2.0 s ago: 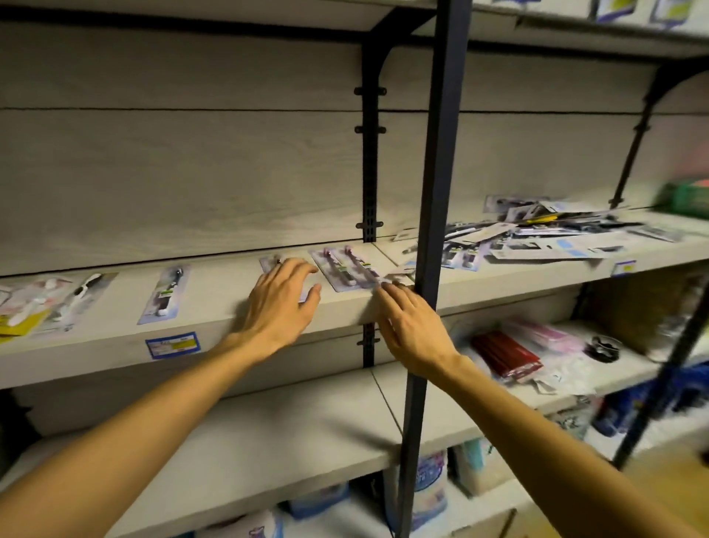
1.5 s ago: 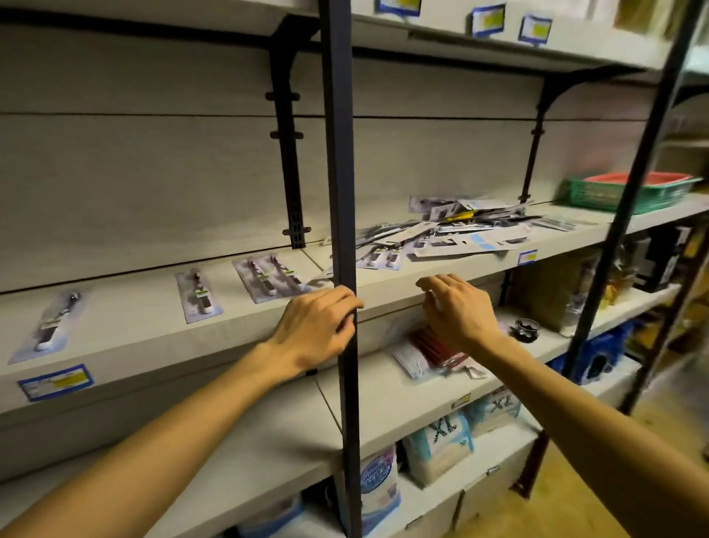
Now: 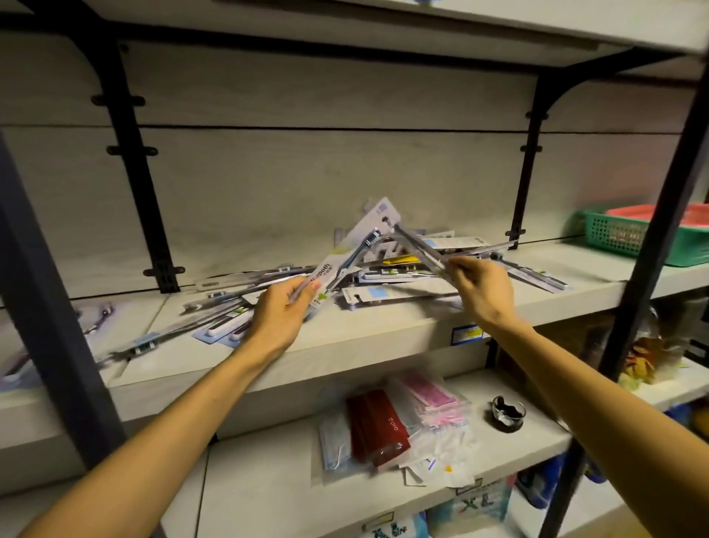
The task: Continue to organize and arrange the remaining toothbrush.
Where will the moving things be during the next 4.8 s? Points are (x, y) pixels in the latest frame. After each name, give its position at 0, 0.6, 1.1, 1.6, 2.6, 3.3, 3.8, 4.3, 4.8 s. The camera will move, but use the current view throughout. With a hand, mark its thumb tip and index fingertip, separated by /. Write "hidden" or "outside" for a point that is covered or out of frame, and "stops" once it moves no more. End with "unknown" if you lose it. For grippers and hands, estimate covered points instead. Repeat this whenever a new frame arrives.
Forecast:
dark blue toothbrush pack: (349, 253) (336, 225) (47, 186) outside outside outside outside hidden hidden
dark green toothbrush pack: (427, 252) (368, 240) (38, 202) outside outside outside outside hidden hidden
left hand: (315, 280)/(322, 287) (280, 273)/(287, 273) outside outside outside outside (186, 435)/(204, 381) (320, 347)/(316, 316) (347, 306)/(339, 289)
right hand: (450, 264)/(444, 259) (383, 280)/(372, 277) (52, 300)/(28, 278) outside outside outside/(18, 417) (338, 440)/(338, 388) (450, 357)/(442, 324) (457, 305)/(453, 279)

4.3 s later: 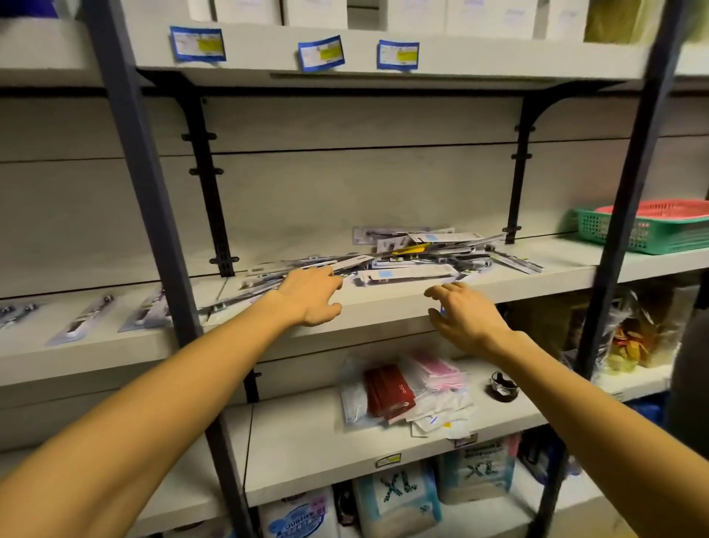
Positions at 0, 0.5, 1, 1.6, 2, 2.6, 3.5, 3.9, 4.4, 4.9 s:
pink Nuspoti toothbrush pack: (390, 235) (390, 235) (390, 235) (401, 231) (393, 200) (439, 209) (480, 234) (481, 225) (482, 225) (457, 227)
grey toothbrush pack: hidden hidden hidden (434, 229) (460, 191) (517, 224) (537, 253) (538, 250) (551, 252) (544, 260)
dark Nuspoti toothbrush pack: (515, 262) (515, 262) (515, 262) (515, 262) (515, 262) (515, 262) (517, 260) (525, 259) (537, 256) (537, 264)
left hand: (341, 302)/(338, 283) (360, 280)/(355, 268) (369, 237)/(363, 225) (378, 230)/(378, 223) (370, 195)/(366, 192) (434, 208)/(433, 203) (481, 227)/(476, 226) (480, 221)/(475, 221) (480, 223)/(474, 223) (456, 234)/(450, 221)
right hand: (430, 309)/(427, 288) (442, 278)/(441, 260) (442, 238)/(439, 227) (438, 233)/(438, 231) (455, 188)/(457, 191) (500, 212)/(509, 217) (514, 251)/(525, 267) (515, 250)/(529, 260) (533, 244)/(541, 248) (496, 238)/(499, 238)

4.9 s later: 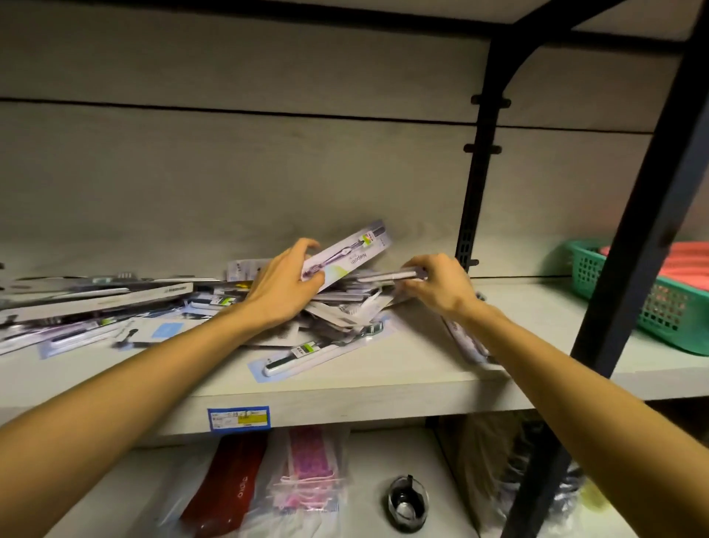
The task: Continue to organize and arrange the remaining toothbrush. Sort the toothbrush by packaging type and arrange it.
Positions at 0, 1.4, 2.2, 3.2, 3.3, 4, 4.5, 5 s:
pink Nuspoti toothbrush pack: (341, 257) outside outside outside outside outside outside hidden
white Nuspoti toothbrush pack: (388, 275) outside outside outside stops
left hand: (321, 271)/(320, 247) outside outside outside outside outside outside outside
right hand: (402, 283)/(409, 283) outside outside outside outside outside outside (27, 410)/(73, 365)

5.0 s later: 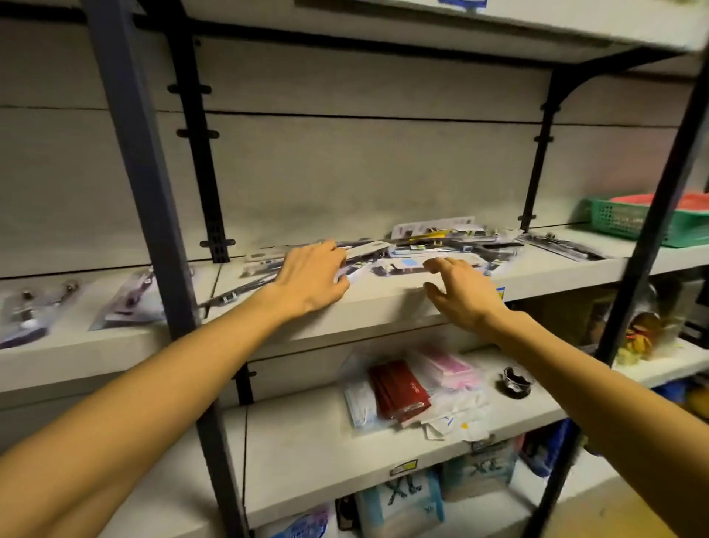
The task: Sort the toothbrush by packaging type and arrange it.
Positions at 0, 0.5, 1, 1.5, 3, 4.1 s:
brown Jing Pai toothbrush pack: (363, 250) (366, 248) (360, 203) (311, 200) outside outside
purple toothbrush pack: hidden (434, 252) (439, 190) (399, 182) (105, 290) (101, 299)
left hand: (346, 272)/(339, 264) (346, 250)/(342, 250) (355, 213)/(351, 218) (313, 237)/(313, 225) outside outside
right hand: (425, 284)/(426, 265) (435, 257)/(432, 255) (443, 198)/(435, 194) (402, 195)/(395, 192) (104, 263)/(127, 270) outside

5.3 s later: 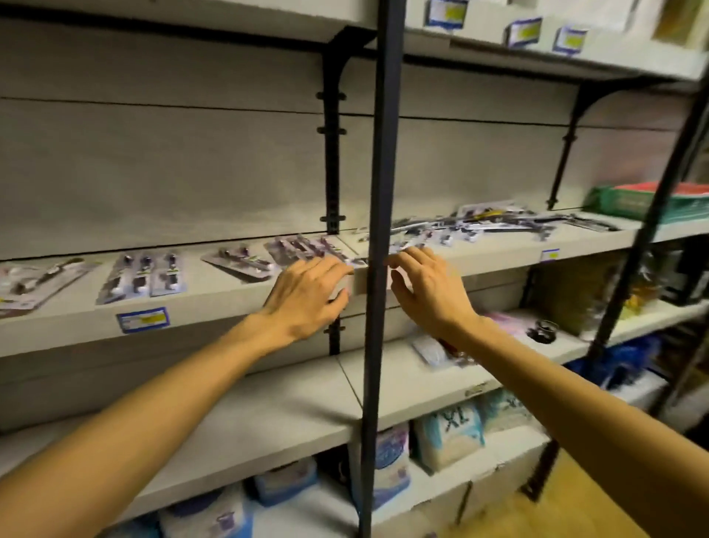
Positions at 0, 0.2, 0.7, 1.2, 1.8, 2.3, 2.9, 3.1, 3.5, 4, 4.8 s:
green Nuspoti toothbrush pack: hidden hidden hidden hidden (410, 227) (415, 221) (418, 191) (431, 186) (496, 193) (560, 213) (577, 198)
teal toothbrush pack: hidden hidden hidden hidden (430, 226) (445, 221) (466, 221) (481, 218) (526, 215) (588, 211) (581, 226)
left hand: (346, 292)/(349, 271) (423, 283)/(420, 264) (460, 250)/(449, 236) (439, 239)/(428, 235) (411, 228)/(400, 230) (412, 221)/(405, 218) (420, 202)/(412, 212) (436, 198)/(426, 214) (504, 201)/(489, 216) (573, 218)/(557, 210) (582, 200)/(571, 199)
right hand: (392, 275)/(386, 265) (463, 279)/(455, 264) (496, 264)/(487, 252) (457, 226)/(452, 216) (447, 227)/(436, 219) (456, 216)/(452, 213) (472, 213)/(468, 212) (489, 210)/(484, 208) (536, 206)/(531, 204) (600, 204)/(594, 200) (598, 209)/(591, 217)

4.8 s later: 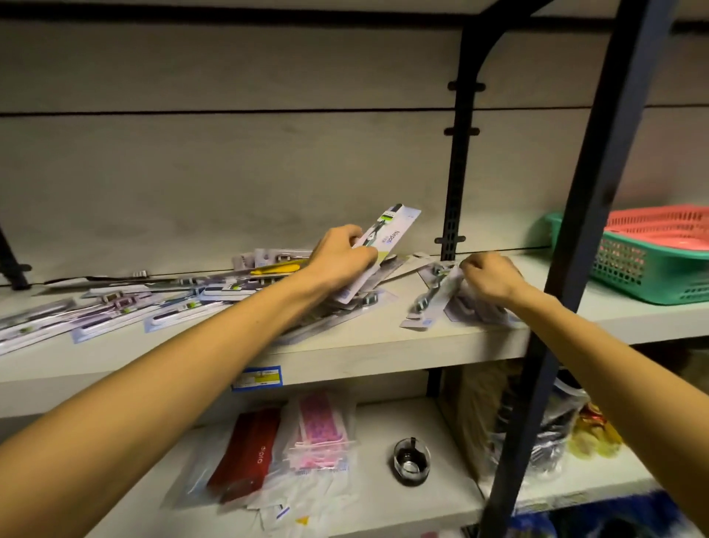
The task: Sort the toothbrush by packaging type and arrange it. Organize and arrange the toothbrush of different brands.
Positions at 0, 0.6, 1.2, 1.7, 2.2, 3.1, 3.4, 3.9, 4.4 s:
green Nuspoti toothbrush pack: (378, 251) (438, 285) (435, 301) (435, 301) (435, 301) hidden hidden hidden hidden
teal toothbrush pack: (436, 295) (465, 296) hidden hidden hidden hidden hidden hidden hidden
black-and-white Jing Pai toothbrush pack: hidden hidden (376, 266) (371, 257) (342, 209) outside outside outside outside
dark Jing Pai toothbrush pack: hidden hidden (405, 265) (393, 263) (384, 204) outside outside outside outside
left hand: (369, 258)/(371, 250) (442, 278)/(432, 286) (382, 286)/(346, 281) (368, 269)/(340, 281) (335, 228)/(330, 236) outside outside outside outside
right hand: (468, 266)/(461, 279) (469, 253)/(460, 271) (418, 265)/(424, 255) (407, 255)/(426, 246) (407, 164)/(406, 162) outside outside outside outside

